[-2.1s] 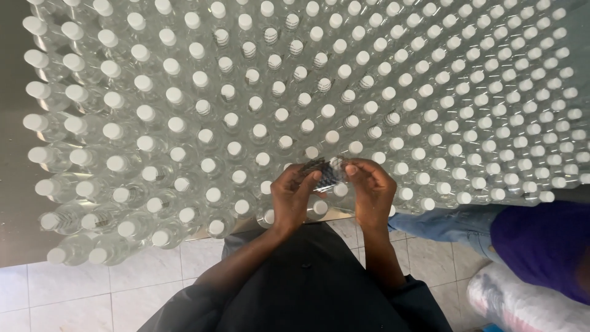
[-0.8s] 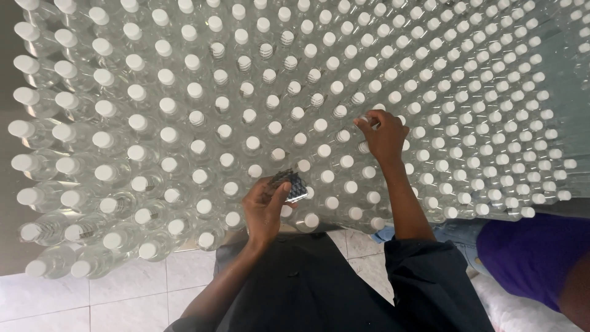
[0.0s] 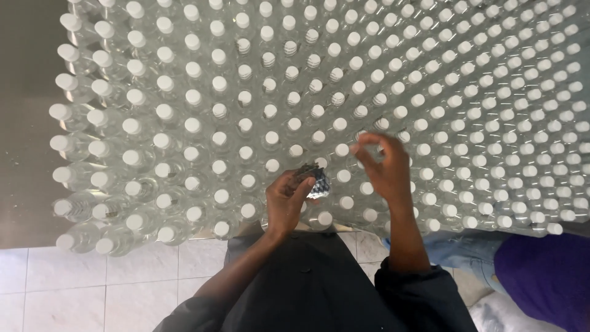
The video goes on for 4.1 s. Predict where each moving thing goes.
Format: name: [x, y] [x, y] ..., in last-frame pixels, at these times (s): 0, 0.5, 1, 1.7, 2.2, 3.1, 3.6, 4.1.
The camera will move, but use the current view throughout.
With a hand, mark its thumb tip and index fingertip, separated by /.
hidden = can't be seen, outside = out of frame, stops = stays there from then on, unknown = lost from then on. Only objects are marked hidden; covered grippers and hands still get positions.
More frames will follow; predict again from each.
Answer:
bunch of patterned plastic cap seals: [313, 180] [315, 182] [311, 183] [300, 178] stops
clear plastic cap seal: hidden hidden [402, 117] [417, 106] [416, 105] [419, 106] [406, 108] [400, 112]
left hand: [313, 180]/[310, 173] [314, 181]/[311, 174] [306, 182]/[303, 176] [297, 178]/[294, 174] stops
right hand: [350, 151]/[361, 138] [329, 175]/[328, 172] [406, 113]/[407, 119] [422, 109]/[422, 126] [421, 108]/[420, 116] [425, 102]/[427, 110] [412, 103]/[411, 111] [390, 111]/[403, 106]

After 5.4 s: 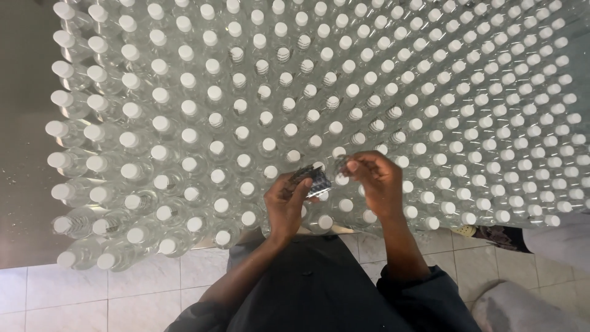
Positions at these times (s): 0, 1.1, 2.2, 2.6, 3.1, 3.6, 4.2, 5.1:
bunch of patterned plastic cap seals: [313, 180] [295, 177] [295, 178] [299, 179] [315, 177] [315, 184] [290, 182] [280, 182]
clear plastic cap seal: [343, 167] [397, 83] [392, 95] [390, 91] hidden hidden hidden hidden
clear plastic cap seal: hidden hidden hidden hidden hidden [333, 177] [368, 83] [352, 90]
left hand: [309, 182]/[306, 177] [290, 177]/[288, 173] [290, 178]/[288, 174] [294, 179]/[293, 175] [313, 179]/[308, 173] [311, 183]/[307, 177] [283, 181]/[281, 178] [277, 182]/[273, 178]
right hand: [349, 161]/[349, 160] [400, 78]/[404, 87] [381, 98]/[399, 90] [382, 92]/[395, 88] [339, 163]/[340, 155] [337, 170]/[335, 171] [371, 76]/[379, 90] [343, 91]/[360, 90]

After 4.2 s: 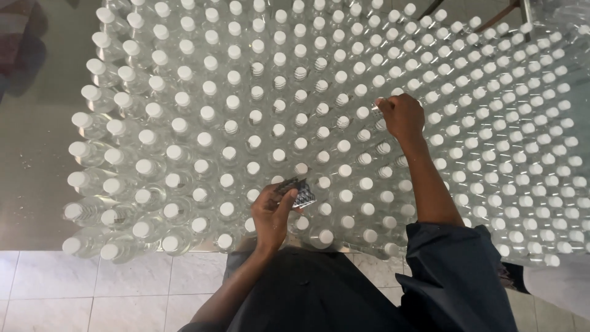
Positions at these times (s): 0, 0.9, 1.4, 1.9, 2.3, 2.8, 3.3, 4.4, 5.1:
bunch of patterned plastic cap seals: [297, 192] [287, 191] [295, 191] [310, 193] [315, 195] [291, 190] [284, 185] [292, 188] [320, 206]
clear plastic cap seal: [378, 107] [362, 112] [362, 115] hidden hidden hidden hidden hidden hidden
clear plastic cap seal: hidden hidden hidden hidden hidden [410, 90] [395, 95] [382, 99] hidden
left hand: [290, 191]/[288, 187] [285, 191]/[280, 186] [293, 190]/[290, 185] [314, 194]/[310, 186] [310, 194]/[306, 186] [287, 190]/[281, 182] [278, 184]/[274, 179] [287, 188]/[284, 184] [321, 208]/[316, 205]
right hand: [382, 101]/[388, 114] [354, 112]/[370, 112] [350, 136]/[358, 121] [323, 196]/[327, 188] [331, 182]/[329, 180] [415, 83]/[414, 96] [398, 93]/[401, 107] [372, 100]/[390, 87] [334, 203]/[336, 201]

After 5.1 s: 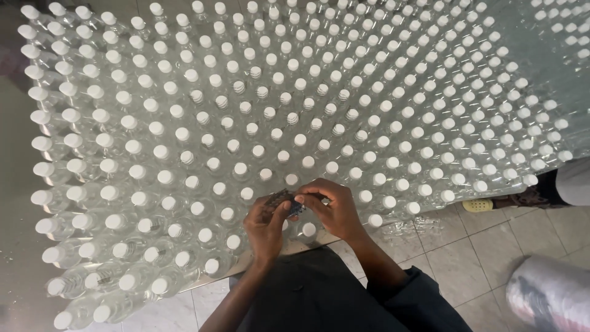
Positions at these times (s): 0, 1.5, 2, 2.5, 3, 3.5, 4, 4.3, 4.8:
bunch of patterned plastic cap seals: [286, 203] [244, 196] [243, 197] [244, 196] [282, 196] [305, 211] [260, 213] [249, 217] [255, 213]
clear plastic cap seal: hidden hidden hidden hidden hidden hidden [315, 126] [310, 130] [302, 134]
left hand: [289, 204]/[283, 203] [242, 196]/[239, 194] [242, 197]/[239, 195] [244, 196]/[241, 194] [285, 198]/[280, 194] [304, 211]/[299, 207] [263, 213]/[256, 211] [251, 214]/[246, 216] [258, 213]/[253, 211]
right hand: [297, 196]/[298, 193] [292, 80]/[303, 78] [292, 89]/[302, 79] [295, 86]/[302, 75] [293, 184]/[296, 177] [326, 199]/[322, 200] [314, 120]/[323, 127] [307, 124]/[320, 132] [297, 136]/[308, 133]

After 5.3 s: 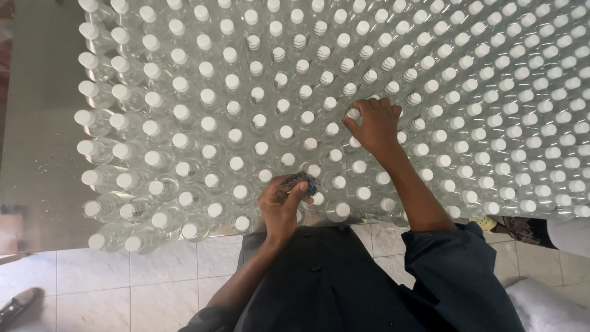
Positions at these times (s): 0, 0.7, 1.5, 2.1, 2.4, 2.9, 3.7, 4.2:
bunch of patterned plastic cap seals: [301, 184] [302, 187] [318, 194] [320, 199] [308, 195] [303, 195] stops
clear plastic cap seal: hidden hidden hidden hidden [378, 157] [371, 136] [359, 140] [358, 141]
left hand: [304, 185]/[299, 180] [305, 188]/[301, 183] [319, 198]/[316, 189] [317, 201]/[313, 192] [305, 196]/[301, 188] [300, 196]/[296, 189] stops
right hand: [346, 118]/[357, 108] [351, 122]/[364, 101] [331, 190]/[333, 187] [339, 189]/[334, 188] [384, 154]/[379, 155] [375, 132]/[378, 140] [347, 139]/[364, 138] [348, 144]/[363, 136]

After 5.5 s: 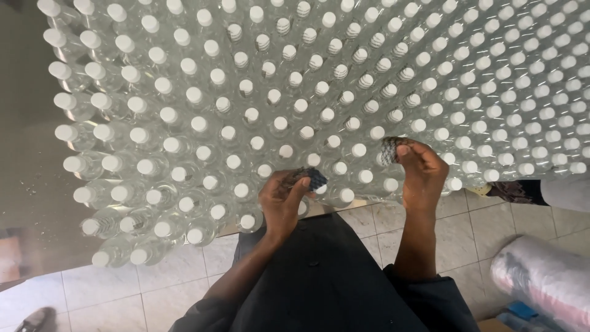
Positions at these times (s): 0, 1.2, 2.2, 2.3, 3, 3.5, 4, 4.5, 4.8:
bunch of patterned plastic cap seals: [309, 179] [314, 180] [318, 184] [315, 182] [334, 192] [323, 185] stops
clear plastic cap seal: [392, 149] [379, 149] [358, 151] [359, 151] hidden hidden hidden hidden hidden
clear plastic cap seal: hidden hidden hidden hidden hidden [395, 167] [378, 173] [367, 178] [367, 176]
left hand: [306, 180]/[300, 174] [313, 181]/[308, 177] [315, 183]/[311, 178] [313, 181]/[309, 177] [339, 194]/[333, 186] [319, 184]/[315, 179] stops
right hand: [400, 148]/[400, 145] [379, 144]/[383, 152] [348, 158]/[367, 145] [350, 154]/[366, 146] [344, 189]/[348, 189] [394, 162]/[395, 169] [375, 167]/[382, 179] [352, 178]/[373, 173] [356, 182]/[374, 170]

